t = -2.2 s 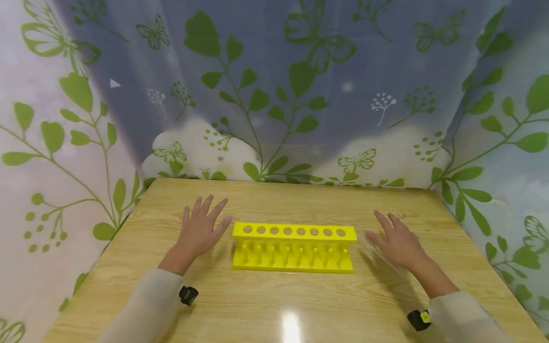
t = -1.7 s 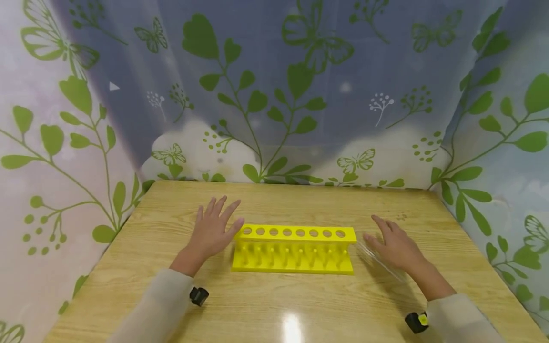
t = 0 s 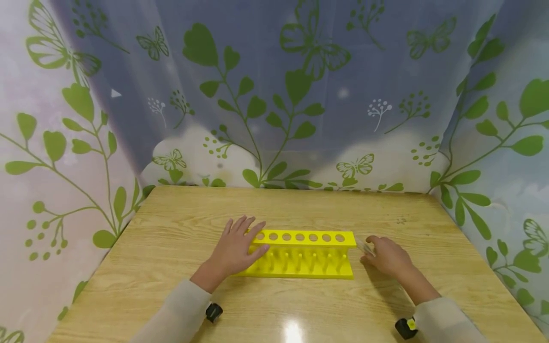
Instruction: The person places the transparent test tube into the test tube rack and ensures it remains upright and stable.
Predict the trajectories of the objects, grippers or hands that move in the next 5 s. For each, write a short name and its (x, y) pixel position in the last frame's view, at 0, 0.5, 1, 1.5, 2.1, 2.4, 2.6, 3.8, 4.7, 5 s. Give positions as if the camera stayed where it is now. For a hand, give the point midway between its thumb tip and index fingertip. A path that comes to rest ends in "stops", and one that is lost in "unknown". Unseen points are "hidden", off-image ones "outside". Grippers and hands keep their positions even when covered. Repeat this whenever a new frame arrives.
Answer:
transparent test tube: (376, 260) (375, 256) (372, 254) (368, 243) (369, 226) (369, 217) (370, 215) (373, 207) (369, 205) (368, 205)
right hand: (360, 246) (361, 247) (362, 250) (363, 242) (363, 226) (363, 219) (363, 215) (364, 208) stops

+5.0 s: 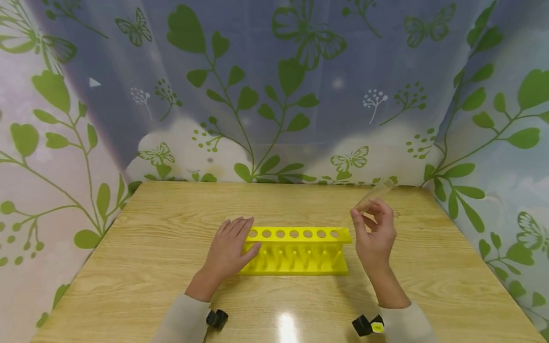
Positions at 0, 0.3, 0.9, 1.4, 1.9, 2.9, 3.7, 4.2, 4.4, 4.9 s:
transparent test tube: (366, 202) (360, 204) (355, 206) (350, 207) (349, 208) (345, 212) (343, 214) (343, 217) (342, 218) (340, 221)
right hand: (357, 203) (351, 205) (348, 206) (345, 206) (344, 207) (341, 211) (339, 211) stops

